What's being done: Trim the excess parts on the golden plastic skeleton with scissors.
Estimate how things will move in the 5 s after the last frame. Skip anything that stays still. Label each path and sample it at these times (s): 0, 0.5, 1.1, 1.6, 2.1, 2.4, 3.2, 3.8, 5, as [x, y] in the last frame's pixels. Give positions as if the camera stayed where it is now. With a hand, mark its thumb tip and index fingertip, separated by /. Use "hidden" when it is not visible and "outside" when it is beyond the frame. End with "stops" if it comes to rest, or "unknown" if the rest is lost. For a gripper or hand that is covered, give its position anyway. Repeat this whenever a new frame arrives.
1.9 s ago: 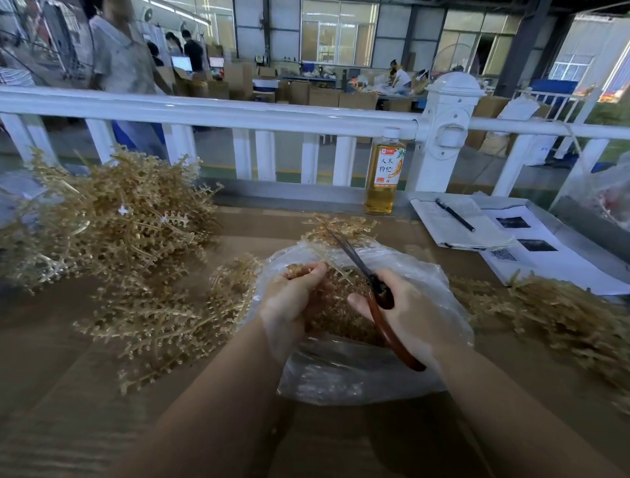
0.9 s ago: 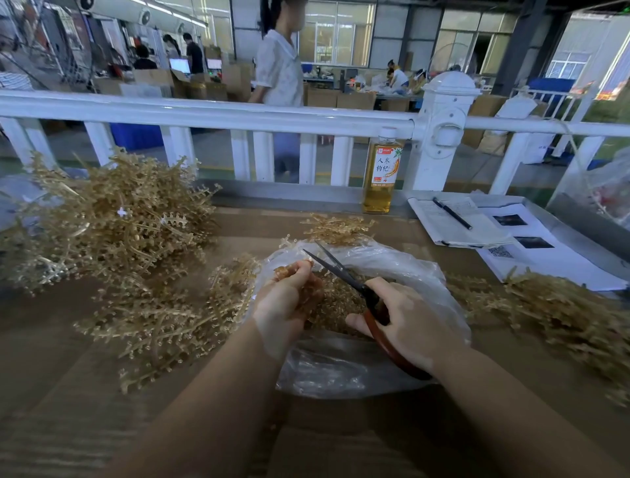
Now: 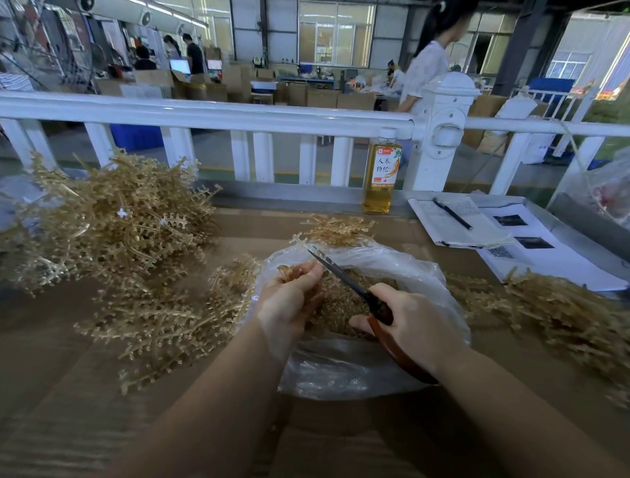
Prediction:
red-handled scissors: [374, 303] [365, 299] [365, 300] [362, 299] [364, 301] [362, 300] [361, 301] stops
golden plastic skeleton sprig: [317, 274] [321, 279] [319, 279] [320, 281] [321, 282] [321, 284] [322, 288] stops
left hand: [324, 270]/[316, 268] [328, 275]/[321, 272] [325, 274]/[322, 272] [328, 274]/[326, 274] stops
right hand: [347, 316]/[369, 311] [339, 311]/[360, 307] [341, 316]/[359, 305] [338, 311]/[357, 306] [340, 317]/[358, 298] [338, 313]/[357, 304] [336, 313]/[357, 308] [335, 309]/[355, 306] [331, 308]/[352, 302]

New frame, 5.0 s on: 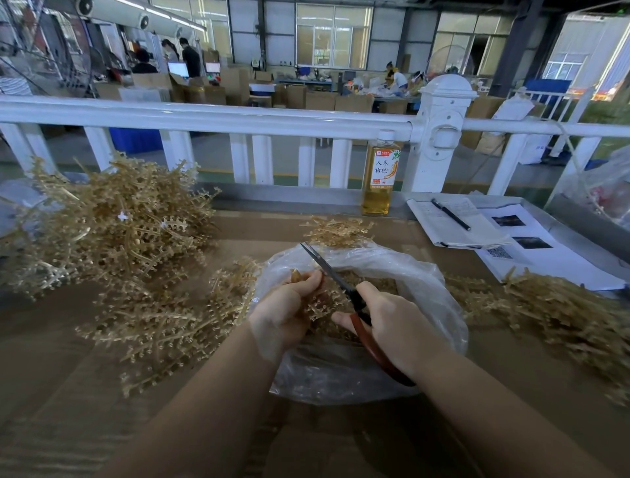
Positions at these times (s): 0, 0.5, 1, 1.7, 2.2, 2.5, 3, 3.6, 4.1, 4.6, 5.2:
red-handled scissors: [356, 301] [359, 303] [377, 280] [371, 286] [360, 298] [364, 299] [358, 307] [357, 310] stops
golden plastic skeleton sprig: [320, 294] [319, 295] [342, 289] [330, 276] [329, 285] [325, 280] [319, 278] [310, 272] [310, 270] [313, 273] [314, 276]
left hand: [326, 278]/[330, 278] [325, 277]/[329, 279] [335, 307]/[327, 272] [311, 275]/[295, 259] [332, 299]/[315, 265] [324, 293]/[321, 275] [312, 285]/[305, 265] [312, 286]/[304, 263] [312, 287]/[307, 264] [316, 290]/[309, 268] [319, 294]/[306, 269]
right hand: [331, 309]/[351, 303] [333, 314]/[352, 304] [352, 290]/[358, 281] [345, 285]/[357, 291] [337, 302]/[354, 284] [339, 304]/[354, 293] [333, 315]/[350, 310] [333, 326]/[355, 319] [333, 322]/[352, 315] stops

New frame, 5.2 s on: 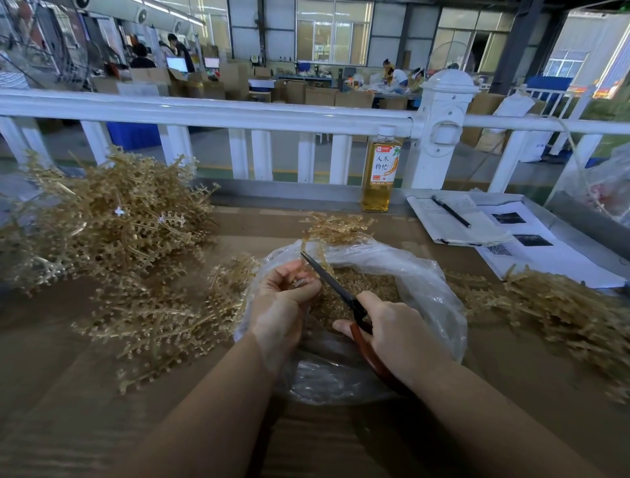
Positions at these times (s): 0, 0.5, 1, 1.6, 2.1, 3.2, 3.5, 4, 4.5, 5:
red-handled scissors: [356, 309] [363, 302] [360, 308] [367, 302] [360, 308] [365, 296] [368, 299] [363, 303] [366, 302] [369, 291]
golden plastic skeleton sprig: [313, 272] [314, 269] [307, 268] [306, 267] [303, 268] [314, 268] [314, 267] [316, 266] [315, 267] [327, 269]
left hand: [318, 290]/[305, 265] [310, 272]/[306, 260] [307, 272]/[310, 263] [303, 266]/[303, 266] [303, 264]/[304, 265] [309, 268]/[312, 265] [307, 267]/[312, 259] [311, 267]/[316, 252] [310, 257]/[317, 265] [321, 269]/[327, 264]
right hand: [332, 317]/[352, 309] [338, 314]/[358, 310] [336, 318]/[357, 312] [350, 308]/[357, 300] [339, 318]/[354, 306] [341, 299]/[357, 301] [341, 304]/[357, 305] [341, 311]/[357, 304] [345, 307]/[358, 312] [353, 294]/[356, 287]

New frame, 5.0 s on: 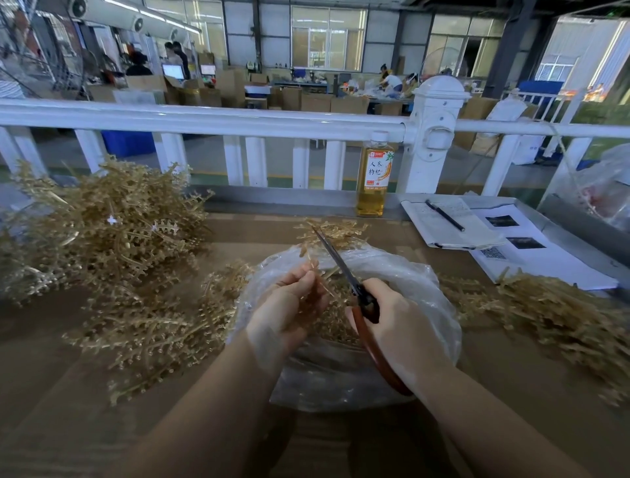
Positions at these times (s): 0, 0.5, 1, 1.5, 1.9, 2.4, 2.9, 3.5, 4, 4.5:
red-handled scissors: [362, 297] [360, 300] [355, 305] [350, 304] [346, 305] [344, 303] [342, 304] [347, 306] [357, 309] [353, 310]
golden plastic skeleton sprig: [320, 275] [324, 276] [310, 276] [312, 279] [312, 282] [312, 284] [315, 281] [320, 279] [312, 272] [306, 267]
left hand: [314, 275]/[320, 271] [328, 276]/[330, 274] [314, 268]/[320, 264] [314, 278]/[324, 273] [310, 280]/[326, 277] [310, 281]/[322, 274] [310, 276]/[323, 274] [317, 277]/[326, 277] [312, 277]/[310, 257] [301, 268]/[306, 256]
right hand: [346, 300]/[350, 293] [345, 301]/[345, 290] [347, 313]/[346, 307] [347, 311]/[349, 304] [355, 308]/[344, 301] [353, 311]/[343, 293] [338, 307]/[340, 299] [343, 307]/[345, 305] [341, 311]/[346, 304] [330, 327]/[342, 309]

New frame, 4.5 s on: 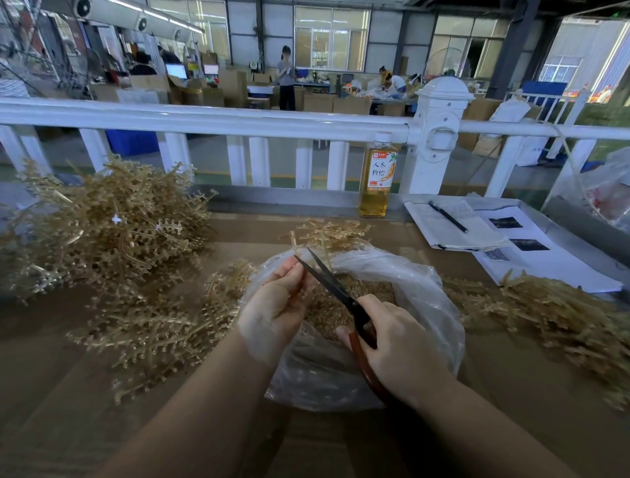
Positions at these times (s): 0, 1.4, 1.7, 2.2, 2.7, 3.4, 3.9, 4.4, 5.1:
golden plastic skeleton sprig: [309, 267] [311, 268] [314, 271] [321, 268] [320, 280] [316, 273] [315, 275] stops
left hand: [305, 269]/[310, 256] [311, 257]/[310, 255] [316, 258]/[312, 256] [325, 280]/[322, 258] [319, 285]/[316, 279] [313, 279]/[308, 271] [313, 284]/[307, 275] [315, 287]/[306, 279] [316, 290]/[309, 283]
right hand: [334, 327]/[346, 310] [354, 325]/[362, 319] [353, 312]/[357, 305] [344, 314]/[364, 315] [336, 314]/[354, 308] [327, 320]/[345, 315] [325, 322]/[346, 320] stops

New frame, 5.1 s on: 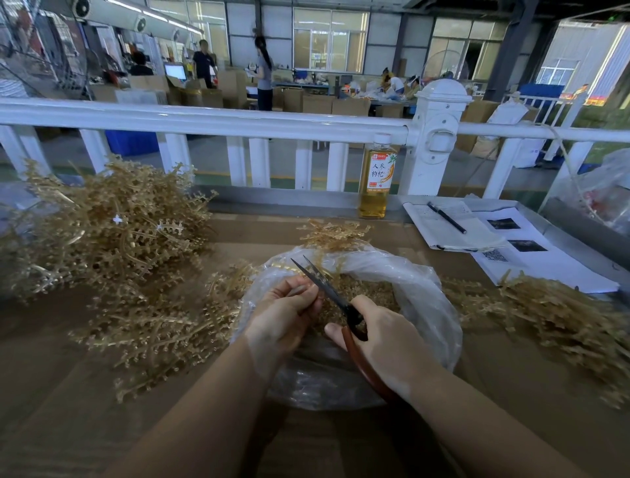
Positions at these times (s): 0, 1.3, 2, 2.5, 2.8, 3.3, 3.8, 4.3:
left hand: [316, 291]/[309, 283] [319, 289]/[311, 286] [319, 292]/[313, 286] [313, 282]/[311, 288] [314, 282]/[314, 288] [317, 285]/[310, 277] [310, 278]/[311, 276] [311, 275]/[310, 276]
right hand: [324, 322]/[347, 324] [326, 322]/[345, 314] [330, 323]/[349, 311] [331, 325]/[351, 314] [332, 321]/[353, 314] [331, 319]/[358, 317] [337, 316]/[354, 306] [331, 316]/[349, 310]

